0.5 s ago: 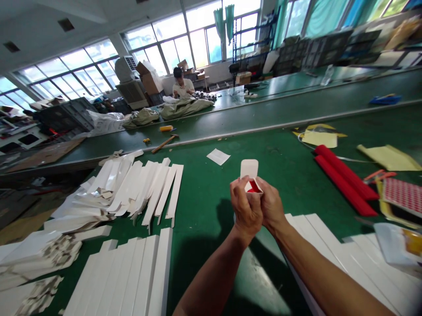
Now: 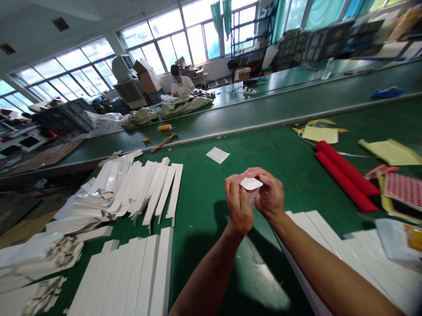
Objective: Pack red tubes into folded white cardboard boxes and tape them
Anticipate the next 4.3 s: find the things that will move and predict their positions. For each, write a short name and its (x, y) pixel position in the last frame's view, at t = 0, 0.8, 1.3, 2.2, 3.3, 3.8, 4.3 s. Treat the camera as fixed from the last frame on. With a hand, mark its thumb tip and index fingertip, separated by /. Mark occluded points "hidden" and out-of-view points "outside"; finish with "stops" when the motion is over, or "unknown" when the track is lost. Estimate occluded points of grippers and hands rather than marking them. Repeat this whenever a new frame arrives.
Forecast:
white cardboard box: (251, 189) (243, 198) (246, 203) (266, 205) (246, 199) (249, 193) (248, 196)
piece of clear tape: hidden hidden hidden (415, 254) hidden (254, 196) (254, 200)
left hand: (244, 189)/(248, 178) (244, 188)/(246, 174) (245, 197)/(249, 179) (246, 194)/(256, 178) (245, 196)/(248, 180) (252, 201)/(244, 176) (250, 206)/(257, 187)
right hand: (259, 178)/(250, 179) (236, 197)/(241, 176) (236, 197)/(239, 177) outside/(420, 252) unknown

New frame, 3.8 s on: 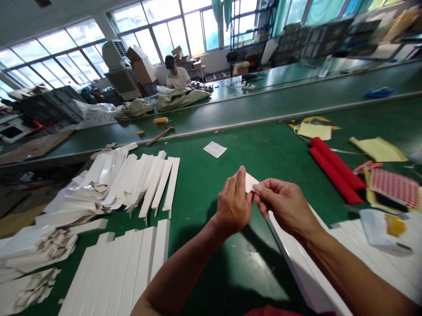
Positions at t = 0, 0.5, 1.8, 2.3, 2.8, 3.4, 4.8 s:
white cardboard box: (249, 184) (246, 187) hidden (169, 256) (166, 265) stops
white cardboard box: (171, 184) (171, 184) (171, 184) (171, 184) (171, 182) (199, 204) (227, 188)
bundle of red tubes: (338, 163) (338, 163) (346, 159) (298, 159) (250, 160) (225, 170) (234, 166)
bundle of red tubes: (335, 166) (335, 166) (340, 160) (293, 162) (247, 163) (229, 167) (229, 167)
bundle of red tubes: (335, 176) (335, 176) (341, 177) (295, 176) (249, 174) (227, 172) (227, 172)
left hand: (251, 192)/(244, 168) (249, 197)/(256, 178) unknown
right hand: (252, 185)/(259, 197) (251, 190)/(262, 201) (330, 168)/(350, 165) unknown

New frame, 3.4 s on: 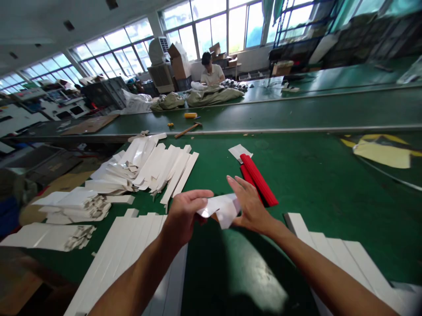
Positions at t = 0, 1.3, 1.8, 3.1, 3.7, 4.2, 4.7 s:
white cardboard box: (220, 207) (253, 199) (265, 203) (283, 210) (284, 215) (281, 215) (281, 216)
bundle of red tubes: (261, 180) (269, 178) outside (320, 221) (331, 232) hidden hidden
left hand: (209, 200)/(210, 196) (269, 199)/(252, 179) (293, 218)/(264, 186) (325, 233)/(295, 194) (303, 219)/(309, 199) (306, 224)/(298, 191) (313, 233)/(324, 209)
right hand: (227, 217)/(231, 181) (258, 169)/(262, 176) (421, 189)/outside (318, 242)/(322, 197) (319, 214)/(302, 197) (326, 216)/(313, 208) (285, 231)/(300, 203)

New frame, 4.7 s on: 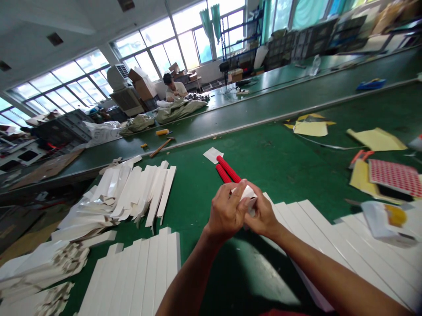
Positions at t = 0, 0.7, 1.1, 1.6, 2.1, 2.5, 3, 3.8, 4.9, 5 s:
white cardboard box: (248, 198) (252, 204) (248, 206) (244, 210) (245, 210) (246, 209) (246, 199) (254, 194) (215, 247) (204, 273)
piece of clear tape: hidden hidden hidden (395, 233) (394, 240) (378, 252) (300, 204) (251, 194) hidden hidden
left hand: (246, 200)/(248, 181) (253, 204)/(254, 187) (249, 203)/(255, 187) (249, 203)/(260, 188) (247, 203)/(257, 188) (244, 203)/(249, 185) (245, 198)/(247, 183) (250, 200)/(245, 178) (213, 209)/(201, 195) (205, 220)/(197, 209)
right hand: (239, 208)/(243, 182) (241, 207)/(241, 185) (247, 217)/(244, 188) (411, 227)/(404, 232) (415, 228)/(406, 230) (387, 236)/(405, 250) (298, 206)/(303, 208) (247, 197)/(258, 202) (238, 233)/(248, 231) (239, 229)/(251, 231)

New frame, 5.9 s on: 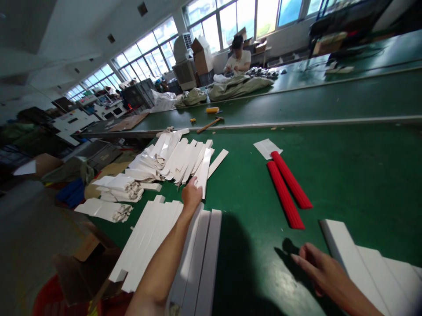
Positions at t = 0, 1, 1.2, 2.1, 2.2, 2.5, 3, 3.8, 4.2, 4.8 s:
white cardboard box: (203, 173) (283, 208) (278, 194) (302, 203) (306, 206) (320, 208) (312, 203) (307, 209) (308, 211) (294, 214)
flat white cardboard box: (216, 163) (214, 177) stops
bundle of red tubes: (291, 180) (291, 180) (295, 179) hidden hidden hidden (323, 211) (328, 217) hidden hidden
left hand: (199, 188)/(196, 178) (321, 193)/(272, 157) (306, 188)/(282, 165) (341, 216)/(305, 180) (343, 221)/(306, 183) (372, 237)/(326, 189) (359, 232)/(318, 189) (330, 215)/(315, 176) (325, 216)/(333, 195) (314, 208)/(320, 188)
right hand: (292, 255)/(304, 264) (299, 210)/(282, 201) (297, 173)/(294, 177) outside outside outside (371, 228)/(362, 181) (333, 202)/(330, 195) (356, 209)/(333, 195) (289, 215)/(300, 203)

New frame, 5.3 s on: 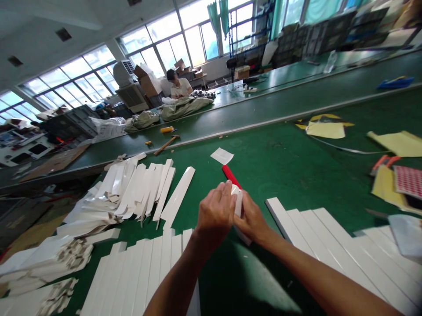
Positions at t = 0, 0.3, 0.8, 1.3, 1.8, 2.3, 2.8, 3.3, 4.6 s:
white cardboard box: (238, 206) (239, 208) (242, 209) (249, 214) (262, 224) (263, 227) (252, 224) (253, 212) (252, 213)
piece of clear tape: hidden hidden hidden hidden outside outside (411, 271) hidden (258, 215)
left hand: (233, 196)/(234, 183) (235, 197)/(235, 185) (239, 203)/(240, 189) (244, 204)/(247, 189) (248, 208)/(254, 195) (249, 210)/(255, 197) (245, 204)/(250, 191) (253, 212)/(254, 194) (252, 227)/(256, 200)
right hand: (230, 208)/(232, 196) (230, 211)/(230, 198) (232, 213)/(230, 194) (237, 218)/(234, 193) outside outside outside unknown

